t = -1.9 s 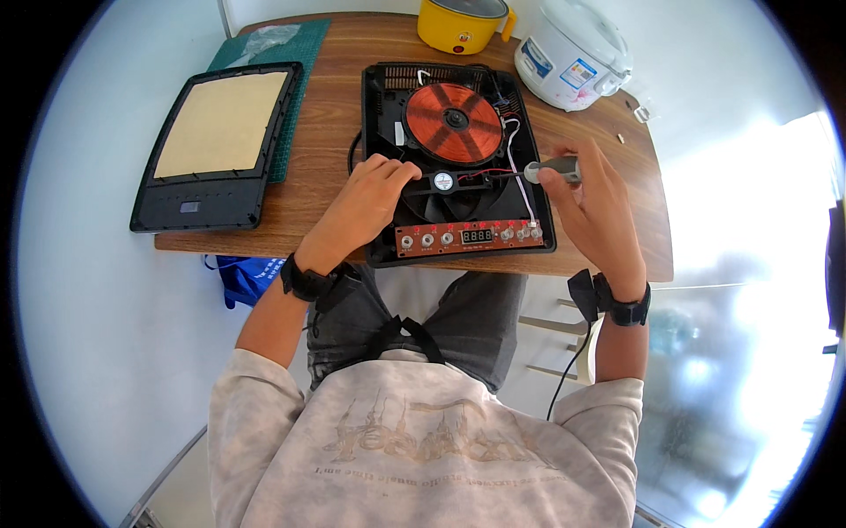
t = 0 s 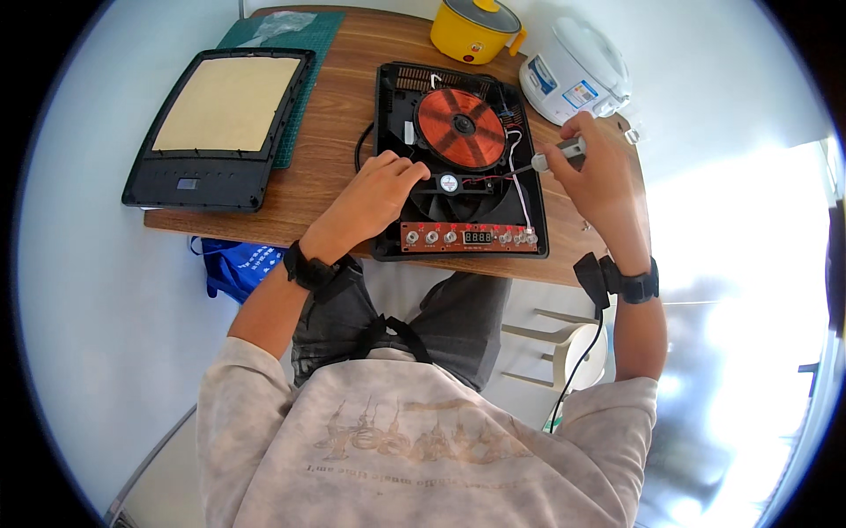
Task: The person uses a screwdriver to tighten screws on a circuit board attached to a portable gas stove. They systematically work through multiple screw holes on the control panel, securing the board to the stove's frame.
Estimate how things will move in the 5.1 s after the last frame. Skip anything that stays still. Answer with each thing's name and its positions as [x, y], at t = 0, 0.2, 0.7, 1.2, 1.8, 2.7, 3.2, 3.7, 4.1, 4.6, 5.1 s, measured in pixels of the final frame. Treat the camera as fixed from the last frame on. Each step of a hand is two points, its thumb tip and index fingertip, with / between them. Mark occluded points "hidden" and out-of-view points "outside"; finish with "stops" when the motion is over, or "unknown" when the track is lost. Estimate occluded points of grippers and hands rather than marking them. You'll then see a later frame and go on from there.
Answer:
gray and white screwdriver: [551, 157] [552, 158] [552, 165] [557, 172] [536, 149] [534, 149] [551, 157] [558, 164] [559, 163] [559, 163] [554, 153]
right hand: [548, 146]/[568, 136] [551, 148]/[570, 139] [551, 160]/[568, 144] [563, 174]/[575, 157] [531, 132]/[549, 125] [529, 148]/[538, 130] [555, 158]/[563, 137] [563, 164]/[572, 147] [565, 165]/[573, 148] [565, 166]/[572, 149] [559, 149]/[568, 133]

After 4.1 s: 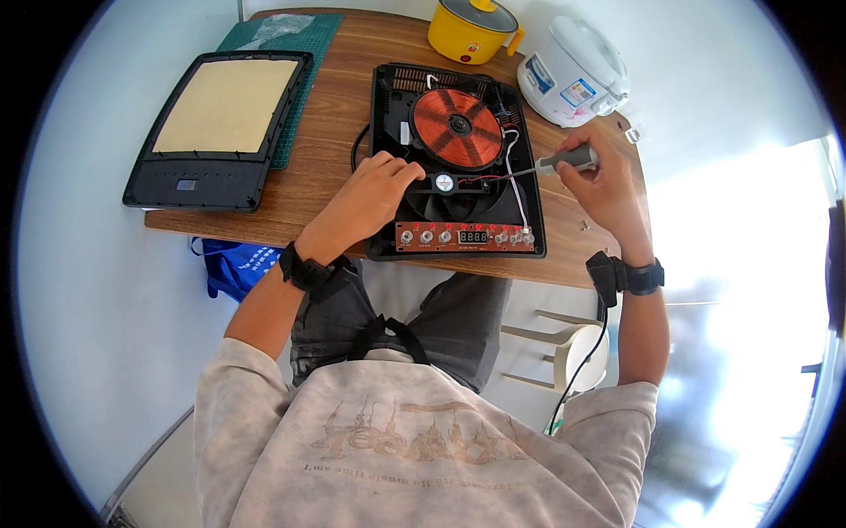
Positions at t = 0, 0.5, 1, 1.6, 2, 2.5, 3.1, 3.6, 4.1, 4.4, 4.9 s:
gray and white screwdriver: [555, 162] [555, 162] [550, 152] [543, 148] [528, 139] [527, 139] [524, 144] [533, 148] [525, 151] [536, 159] [539, 156]
right hand: [561, 165]/[570, 147] [562, 165]/[569, 148] [555, 148]/[564, 131] [541, 135]/[557, 114] [524, 134]/[532, 111] [521, 135]/[527, 112] [515, 135]/[528, 116] [521, 139]/[537, 125] [520, 150]/[532, 130] [537, 158]/[543, 140] [537, 146]/[547, 122]

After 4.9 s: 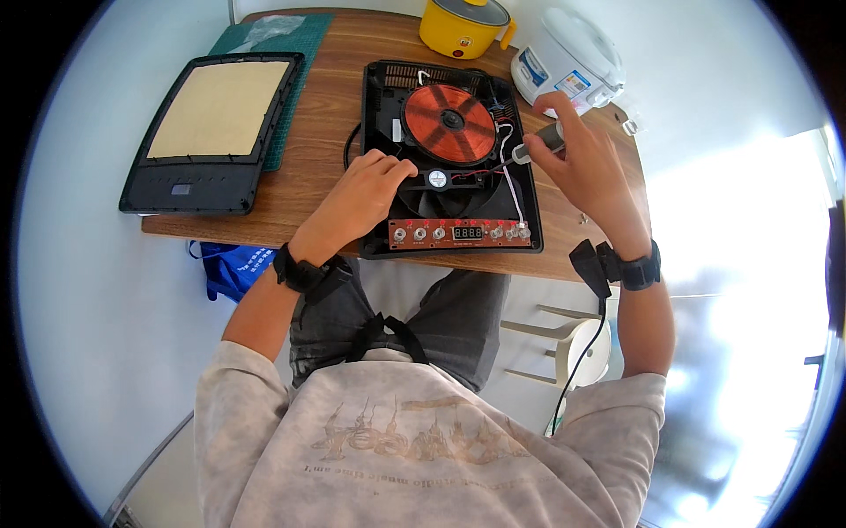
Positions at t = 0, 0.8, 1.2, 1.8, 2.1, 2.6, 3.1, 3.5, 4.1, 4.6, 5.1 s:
gray and white screwdriver: [531, 148] [520, 137] [511, 140] [512, 142] [516, 148] [523, 150] [515, 148] [531, 146] [517, 135] [521, 142] [569, 183]
right hand: [529, 138]/[539, 113] [515, 123]/[533, 103] [504, 138]/[510, 114] [500, 140]/[517, 117] [506, 150]/[518, 130] [514, 145]/[530, 123] [508, 136]/[530, 116] [521, 140]/[530, 116] [505, 121]/[523, 96] [515, 136]/[528, 119] [570, 183]/[583, 177]

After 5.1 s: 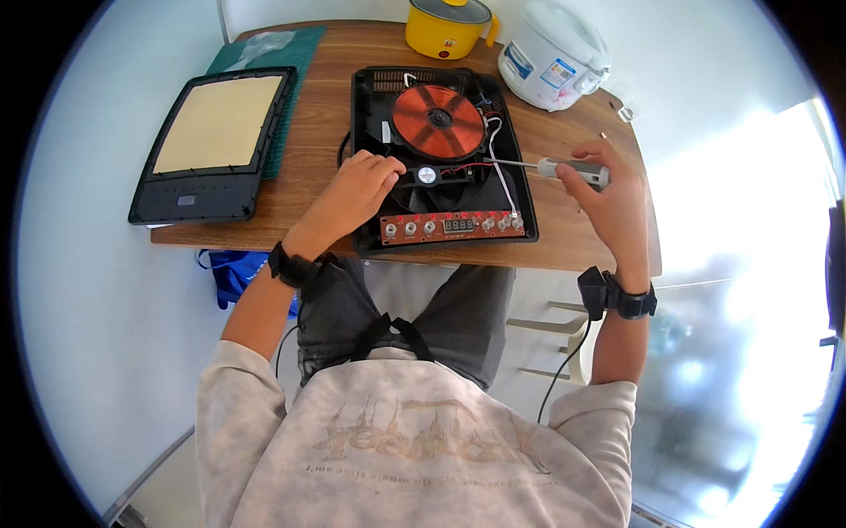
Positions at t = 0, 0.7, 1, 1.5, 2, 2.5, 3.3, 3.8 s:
gray and white screwdriver: [558, 169] [555, 248] [562, 246] [568, 252] [570, 208] [545, 170] [537, 169] [530, 159]
left hand: [393, 182]/[400, 170] [386, 180]/[393, 164] [370, 177]/[377, 161] [437, 157]/[440, 149] [452, 171]/[453, 169] stops
right hand: [559, 169]/[572, 162] [564, 246]/[571, 239] [570, 246]/[581, 233] [576, 254]/[590, 245] [578, 207]/[594, 199] [553, 164]/[569, 161] [541, 160]/[566, 158] [539, 142]/[560, 140]

